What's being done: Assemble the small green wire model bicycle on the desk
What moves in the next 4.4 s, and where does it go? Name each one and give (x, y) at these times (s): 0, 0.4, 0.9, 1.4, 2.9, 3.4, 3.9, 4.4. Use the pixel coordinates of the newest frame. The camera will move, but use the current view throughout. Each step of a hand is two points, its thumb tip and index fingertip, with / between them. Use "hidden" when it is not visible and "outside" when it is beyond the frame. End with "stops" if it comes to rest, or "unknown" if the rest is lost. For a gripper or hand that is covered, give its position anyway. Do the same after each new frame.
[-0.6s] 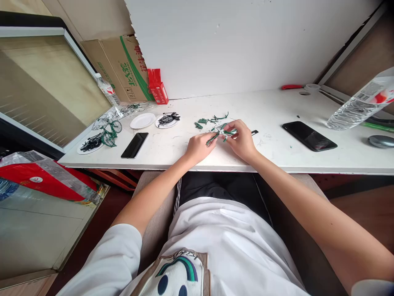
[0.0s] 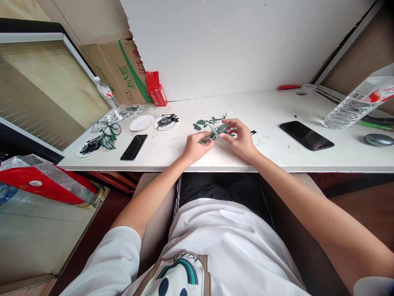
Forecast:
green model bicycle frame with rear wheel: (216, 132) (211, 130) (222, 121) (218, 124) (209, 124) (212, 124) (213, 126) (214, 127)
left hand: (214, 141)/(214, 139) (216, 136)/(212, 134) (208, 134)/(204, 129) (225, 133)/(224, 132) (208, 122)/(214, 122) (211, 120)/(218, 121) (213, 123)/(215, 128) (214, 125)/(214, 133)
right hand: (218, 134)/(221, 123) (217, 135)/(218, 131) (225, 123)/(228, 122) (221, 130)/(224, 125) (215, 132)/(215, 128) (214, 131)/(214, 131) (216, 132)/(215, 137) (215, 129)/(224, 141)

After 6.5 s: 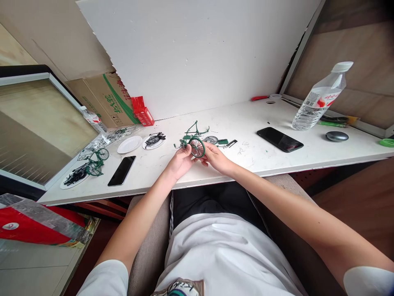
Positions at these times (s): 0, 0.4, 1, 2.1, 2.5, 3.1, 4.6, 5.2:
green model bicycle frame with rear wheel: (195, 143) (192, 142) (194, 143) (194, 144) (196, 145) (175, 135) (179, 139) (183, 139)
left hand: (193, 141)/(196, 146) (191, 139)/(193, 147) (193, 145)/(193, 147) (195, 146)/(193, 150) (195, 146)/(197, 151) (177, 138)/(174, 140) (184, 143)/(181, 142) (187, 147)/(185, 144)
right hand: (196, 143)/(200, 155) (195, 148)/(196, 148) (199, 146)/(199, 151) (198, 150)/(198, 151) (197, 149)/(202, 156) (202, 144)/(204, 150) (199, 159)/(194, 145) (198, 158)/(196, 153)

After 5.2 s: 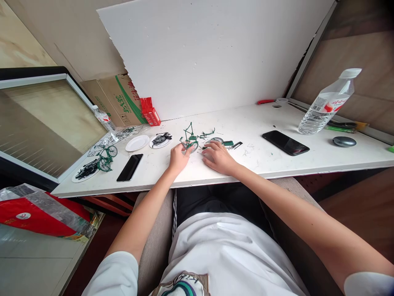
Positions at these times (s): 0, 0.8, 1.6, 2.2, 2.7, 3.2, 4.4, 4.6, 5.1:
green model bicycle frame with rear wheel: (190, 140) (192, 140) (191, 140) (196, 143) (197, 145) stops
left hand: (193, 147)/(191, 144) (195, 148)/(193, 146) (194, 147)/(191, 146) (201, 146)/(198, 148) stops
right hand: (204, 158)/(202, 153) (200, 165)/(199, 166) (195, 177)/(190, 182) (209, 148)/(210, 152) (210, 147)/(212, 151) (212, 141)/(214, 147) stops

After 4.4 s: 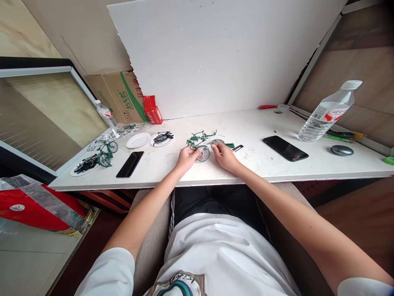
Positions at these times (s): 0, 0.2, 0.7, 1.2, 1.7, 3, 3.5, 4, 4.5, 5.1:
green model bicycle frame with rear wheel: (199, 146) (199, 147) (199, 148) (199, 148) (195, 145) (192, 144) stops
left hand: (204, 147)/(201, 148) (204, 147)/(202, 148) (204, 147)/(201, 150) (204, 147)/(201, 149) (200, 143)/(197, 147) (197, 143)/(194, 147) (196, 143)/(194, 146) (193, 141)/(190, 147) (192, 141)/(189, 147) (195, 143)/(192, 147)
right hand: (211, 144)/(215, 151) (211, 144)/(215, 152) (212, 144)/(215, 152) (214, 141)/(216, 149) (212, 152)/(212, 153) (206, 159)/(203, 158) (204, 162)/(203, 158) (196, 171)/(197, 170) (193, 180)/(192, 185) (199, 159)/(200, 161)

